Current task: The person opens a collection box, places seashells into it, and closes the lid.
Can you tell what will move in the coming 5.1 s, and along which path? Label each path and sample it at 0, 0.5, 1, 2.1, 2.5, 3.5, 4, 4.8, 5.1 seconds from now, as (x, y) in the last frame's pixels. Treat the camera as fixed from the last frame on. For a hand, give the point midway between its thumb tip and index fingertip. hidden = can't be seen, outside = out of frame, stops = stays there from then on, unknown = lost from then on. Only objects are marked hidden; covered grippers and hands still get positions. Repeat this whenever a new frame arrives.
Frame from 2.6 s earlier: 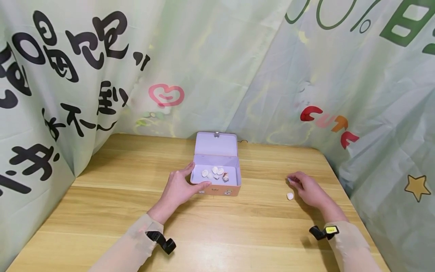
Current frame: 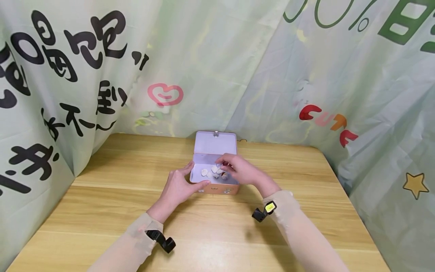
small grayish seashell: (219, 165) (214, 170) (211, 177) stops
small white seashell: (289, 195) (289, 195) (289, 195) (289, 195) (289, 195) (290, 195) (286, 191) (275, 173) (267, 166)
right hand: (222, 167) (217, 171) (218, 170) (265, 170) (276, 174) (291, 195) (289, 193) (277, 175) (268, 167)

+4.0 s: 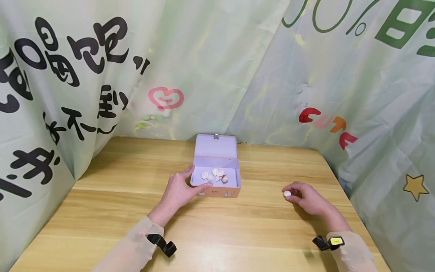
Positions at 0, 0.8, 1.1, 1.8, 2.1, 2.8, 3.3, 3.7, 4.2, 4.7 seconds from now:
small white seashell: (287, 193) (276, 176) (267, 169) (251, 160) (243, 159) (226, 161) (219, 165) (216, 167) (215, 179) (215, 179)
right hand: (289, 195) (277, 177) (269, 170) (252, 163) (244, 161) (228, 164) (221, 168) (217, 170) (218, 171) (225, 165)

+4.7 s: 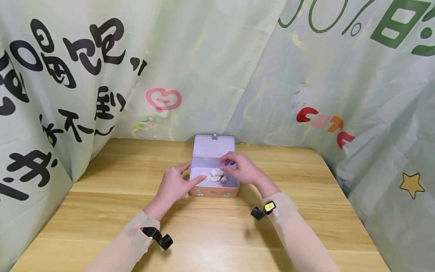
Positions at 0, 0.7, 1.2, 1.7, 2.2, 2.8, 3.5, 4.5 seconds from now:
left hand: (201, 169) (195, 151) (195, 145) (198, 145) (200, 144) (201, 140) (199, 140) (200, 145)
right hand: (224, 166) (233, 155) (240, 149) (238, 149) (238, 148) (239, 145) (241, 144) (243, 150)

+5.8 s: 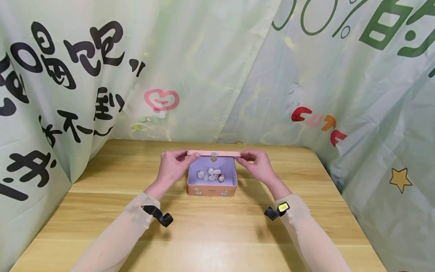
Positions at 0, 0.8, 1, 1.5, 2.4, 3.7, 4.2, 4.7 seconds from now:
left hand: (198, 153) (198, 156) (198, 157) (199, 162) (198, 173) (198, 179) (197, 179) (195, 177)
right hand: (241, 159) (224, 172) (219, 174) (218, 178) (216, 191) (217, 198) stops

